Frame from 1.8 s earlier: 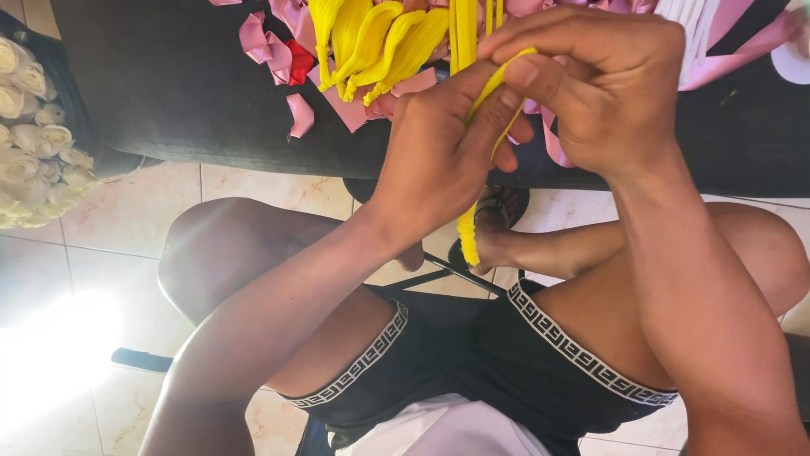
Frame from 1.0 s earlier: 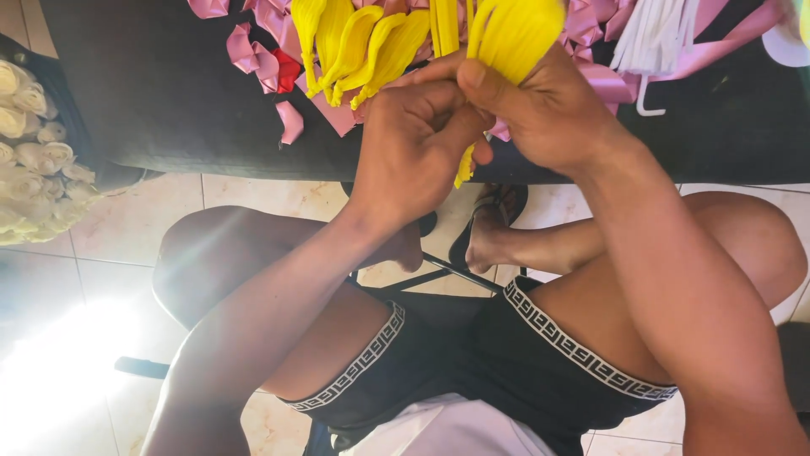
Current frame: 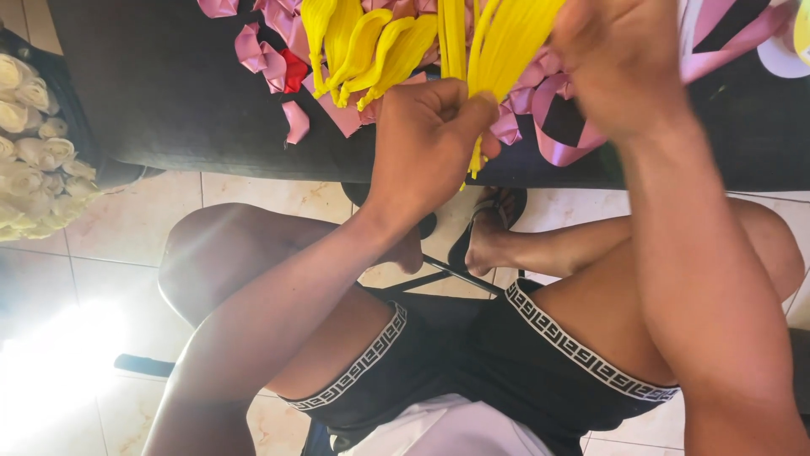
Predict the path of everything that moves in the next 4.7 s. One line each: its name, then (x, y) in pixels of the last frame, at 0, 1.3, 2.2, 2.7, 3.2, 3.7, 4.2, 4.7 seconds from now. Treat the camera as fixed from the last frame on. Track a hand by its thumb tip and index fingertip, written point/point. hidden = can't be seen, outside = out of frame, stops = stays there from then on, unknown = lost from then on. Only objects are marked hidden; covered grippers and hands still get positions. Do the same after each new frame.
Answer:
yellow pipe-cleaner petal: (506, 51) (504, 117) (504, 100) (495, 113) (484, 85) (480, 103) (476, 85) (471, 74)
left hand: (492, 103)/(496, 149) (474, 41)/(470, 27) (466, 31)/(463, 32) (492, 43)/(491, 52) (471, 36)/(464, 25) (494, 47)/(485, 38) (491, 43)/(485, 36) (468, 31)/(467, 33)
right hand: (541, 34)/(503, 14) (496, 57)/(505, 44) (500, 70)/(512, 42) (500, 66)/(503, 56) (490, 81)/(507, 55) (491, 79)/(496, 66) (486, 88)/(506, 65) (493, 97)/(497, 77)

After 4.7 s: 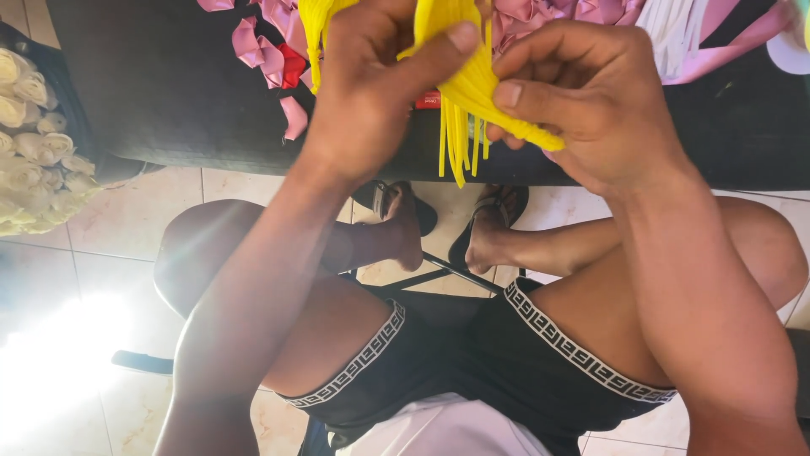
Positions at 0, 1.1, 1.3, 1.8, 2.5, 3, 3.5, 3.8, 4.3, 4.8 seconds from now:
yellow pipe-cleaner petal: (466, 73) (477, 94) (468, 108) (471, 78) (458, 87) (455, 67) (446, 60) (448, 46) (437, 20) (469, 16)
left hand: (461, 30)/(460, 32) (472, 47)/(458, 83) (471, 51)/(439, 90) (468, 37)/(464, 55) (477, 52)/(457, 83) (484, 53)/(464, 74) (465, 35)/(451, 66) (484, 53)/(479, 66) (480, 29)/(462, 59) (473, 44)/(419, 94)
right hand: (489, 97)/(493, 76) (489, 79)/(502, 60) (481, 81)/(489, 71) (492, 87)/(510, 56) (483, 92)/(492, 77) (491, 93)/(511, 66) (483, 100)/(491, 70) (485, 89)/(502, 65) (462, 85)/(483, 40) (493, 49)/(501, 33)

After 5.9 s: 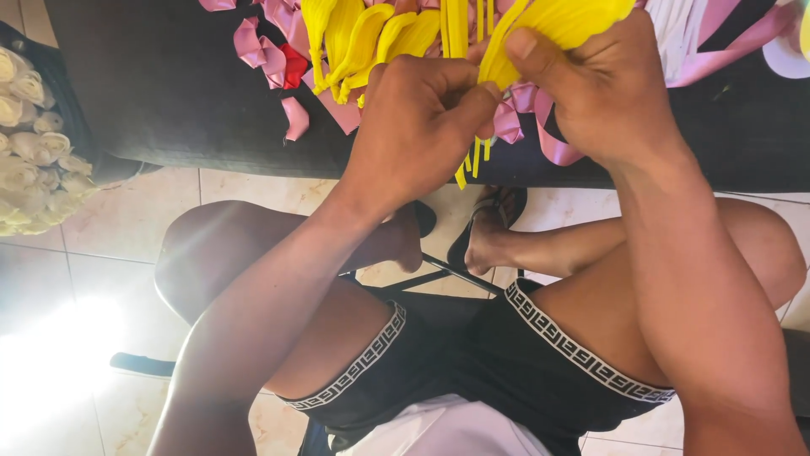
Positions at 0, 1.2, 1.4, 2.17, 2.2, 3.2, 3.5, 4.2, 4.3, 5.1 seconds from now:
yellow pipe-cleaner petal: (532, 41) (514, 66) (499, 61) (494, 42) (497, 44) (533, 74) (559, 72) (551, 51) (534, 63) (518, 104)
left hand: (492, 85)/(483, 138) (507, 73)/(454, 124) (501, 71)/(447, 119) (497, 69)/(499, 113) (503, 74)/(505, 112) (511, 124)/(506, 145) (520, 127)/(473, 156) (506, 111)/(456, 143) (510, 118)/(465, 148) (540, 132)/(537, 165)
right hand: (508, 35)/(504, 14) (495, 53)/(514, 51) (501, 56)/(519, 47) (511, 36)/(523, 42) (503, 45)/(513, 46) (486, 67)/(430, 70) outside/(523, 48) outside/(529, 17) outside/(511, 34) (520, 49)/(484, 74)

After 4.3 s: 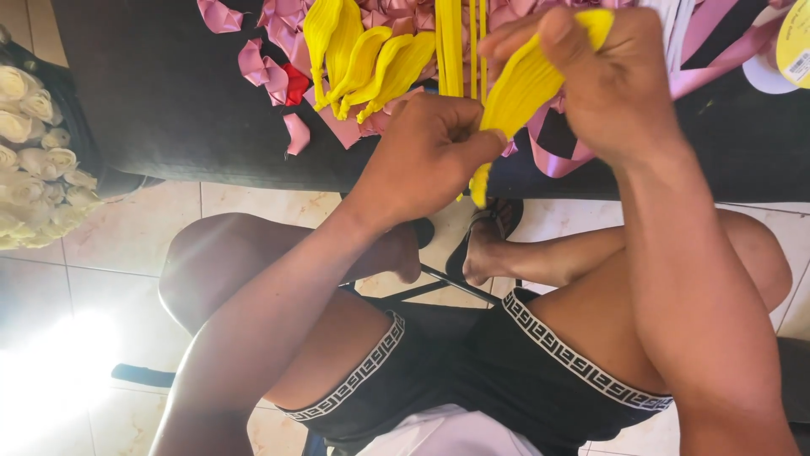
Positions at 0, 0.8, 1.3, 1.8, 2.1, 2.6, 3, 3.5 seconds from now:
yellow pipe-cleaner petal: (525, 82) (511, 121) (515, 137) (512, 139) (512, 135) (500, 82) (475, 60) (476, 104)
left hand: (504, 133)/(462, 162) (532, 147)/(531, 178) (542, 175)/(559, 174) (539, 174)/(502, 199) (539, 170)/(549, 186) (525, 113)/(553, 114) (471, 41)/(495, 91) (481, 27)/(512, 90)
right hand: (551, 22)/(504, 56) (511, 71)/(479, 92) (505, 81)/(480, 101) (488, 85)/(466, 109) (490, 79)/(461, 99) outside/(525, 13) (462, 95)/(462, 117) (460, 140)/(439, 168)

